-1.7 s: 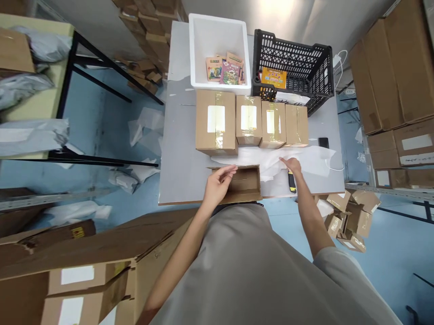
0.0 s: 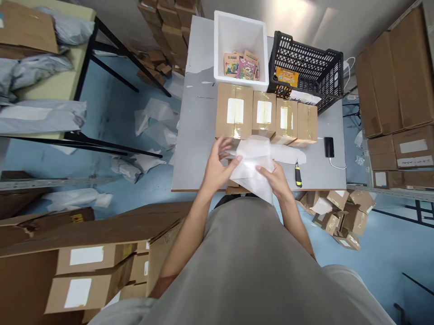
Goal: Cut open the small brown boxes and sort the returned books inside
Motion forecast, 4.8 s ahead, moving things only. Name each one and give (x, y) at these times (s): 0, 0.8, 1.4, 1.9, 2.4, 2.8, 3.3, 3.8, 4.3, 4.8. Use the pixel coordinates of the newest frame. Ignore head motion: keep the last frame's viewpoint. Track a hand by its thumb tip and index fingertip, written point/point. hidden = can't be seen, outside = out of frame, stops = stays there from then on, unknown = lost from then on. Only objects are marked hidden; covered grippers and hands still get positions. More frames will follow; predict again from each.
white foam wrapping sheet: (254, 166) (254, 166) (259, 174) (245, 168) (248, 174) (248, 174) (296, 199) hidden hidden hidden
small open cardboard box: (236, 188) (236, 188) (236, 188) (236, 188) (236, 188) (247, 173) (285, 196) (335, 213) (352, 216) (352, 216)
left hand: (239, 156)/(231, 140) (258, 171)/(259, 166) (254, 180)/(251, 172) (246, 176)/(246, 164) (221, 167)/(221, 162) (227, 166)/(229, 173) (275, 175)/(273, 176) (368, 208)/(361, 206) (376, 213)/(377, 213) (305, 182)/(302, 178)
right hand: (255, 166)/(255, 161) (258, 168)/(263, 160) (263, 181)/(261, 180) (239, 168)/(242, 169) (273, 162)/(273, 163) (269, 168)/(264, 175) (321, 210)/(307, 207) (386, 244)/(373, 233) (373, 237)/(366, 234) (337, 185)/(333, 181)

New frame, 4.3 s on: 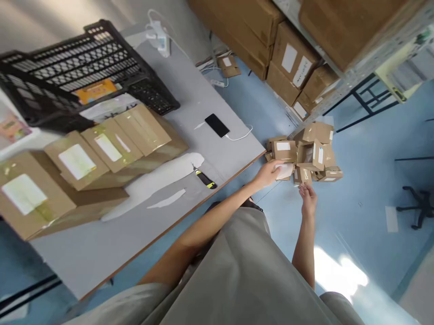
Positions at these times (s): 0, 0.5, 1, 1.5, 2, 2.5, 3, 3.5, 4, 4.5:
larger taped brown box with white labels: (41, 196) (41, 196) (41, 196) (31, 197) (93, 246) (122, 228) (131, 227) (116, 236) (147, 218) (129, 228)
left hand: (281, 167)/(286, 164) (177, 201)/(181, 194) (35, 266)/(33, 257) (21, 250)/(21, 242) (70, 292)/(93, 270) (73, 277)/(81, 266) (82, 287)/(76, 264) (88, 270)/(88, 252) (101, 268)/(99, 256) (63, 280)/(83, 263)
right hand: (304, 186)/(303, 183) (224, 171)/(224, 165) (99, 222)/(110, 212) (27, 238)/(60, 213) (120, 228)/(150, 203) (122, 239)/(143, 219) (152, 220)/(172, 203) unknown

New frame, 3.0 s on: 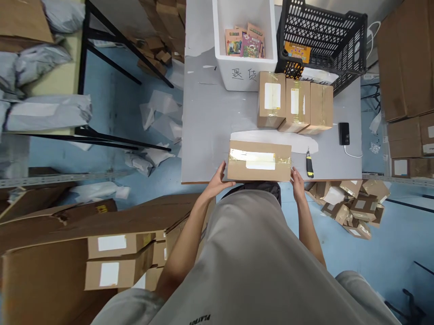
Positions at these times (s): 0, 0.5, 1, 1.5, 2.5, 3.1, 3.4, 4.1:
left hand: (238, 180)/(228, 159) (253, 173)/(254, 160) (228, 172)/(226, 163) (229, 166)/(228, 161) (231, 177)/(230, 171) (219, 160)/(219, 163) (220, 169)/(221, 165) (226, 172)/(226, 165)

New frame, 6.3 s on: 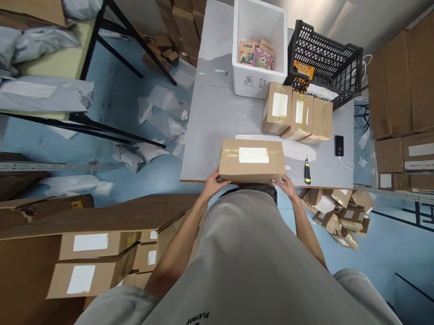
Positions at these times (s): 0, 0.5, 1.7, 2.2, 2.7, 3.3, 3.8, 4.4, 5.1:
larger taped brown box with white labels: (252, 161) (251, 162) (249, 169) (270, 172) (271, 166) (250, 160) (267, 161) (268, 160) (252, 163)
left hand: (233, 179)/(228, 172) (227, 163)/(225, 169) (223, 166)/(221, 170) (241, 164)/(237, 158) (257, 170)/(254, 165) (231, 165)/(226, 159) unknown
right hand: (272, 178)/(272, 174) (275, 170)/(272, 173) (273, 165)/(274, 169) (302, 169)/(296, 171) (294, 169)/(292, 158) (267, 161)/(264, 152) (297, 164)/(299, 158) (294, 164)/(297, 156) (274, 169)/(275, 167)

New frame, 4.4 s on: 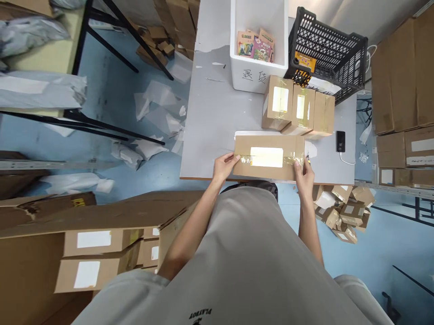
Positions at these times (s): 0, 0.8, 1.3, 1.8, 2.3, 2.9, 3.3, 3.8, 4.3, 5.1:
larger taped brown box with white labels: (269, 157) (252, 160) (267, 163) (277, 163) (253, 157) (276, 162) (279, 163) (251, 163) stops
row of three small taped brown boxes: (300, 108) (300, 108) (300, 108) (300, 108) (300, 108) (300, 108) (300, 108) (300, 108) (299, 110) (273, 107)
left hand: (242, 155)/(238, 153) (226, 159)/(223, 156) (267, 176)/(271, 166) (260, 162)/(255, 158) (238, 159)/(232, 154) (246, 156)/(243, 157) (256, 162)/(253, 158) (228, 146)/(217, 140) (277, 110)/(262, 105) (249, 113)/(241, 105)
right hand: (295, 161)/(298, 153) (275, 165)/(276, 164) (299, 165)/(302, 161) (300, 166)/(302, 159) (277, 160)/(275, 159) (313, 165)/(312, 161) (307, 168)/(311, 161) (305, 150)/(304, 148) (322, 123)/(323, 125) (300, 121)/(299, 122)

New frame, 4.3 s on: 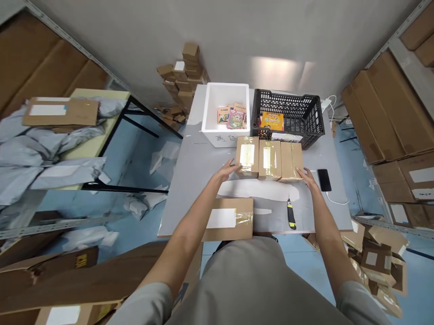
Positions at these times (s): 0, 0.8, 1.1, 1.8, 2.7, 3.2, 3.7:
larger taped brown box with white labels: (227, 219) (227, 219) (227, 219) (233, 217) (242, 213) stops
row of three small taped brown boxes: (270, 160) (242, 163) (224, 160) stops
black and yellow utility knife: (291, 215) (291, 215) (291, 214) (290, 214) (212, 225) (195, 228) (192, 226)
left hand: (245, 166)/(237, 159) (215, 175)/(215, 164) (197, 173)/(196, 164) unknown
right hand: (297, 168)/(302, 166) (271, 171)/(274, 170) (252, 165)/(256, 163) (289, 211)/(298, 208) (227, 216)/(239, 219) (209, 228)/(217, 224) (208, 226)/(217, 220)

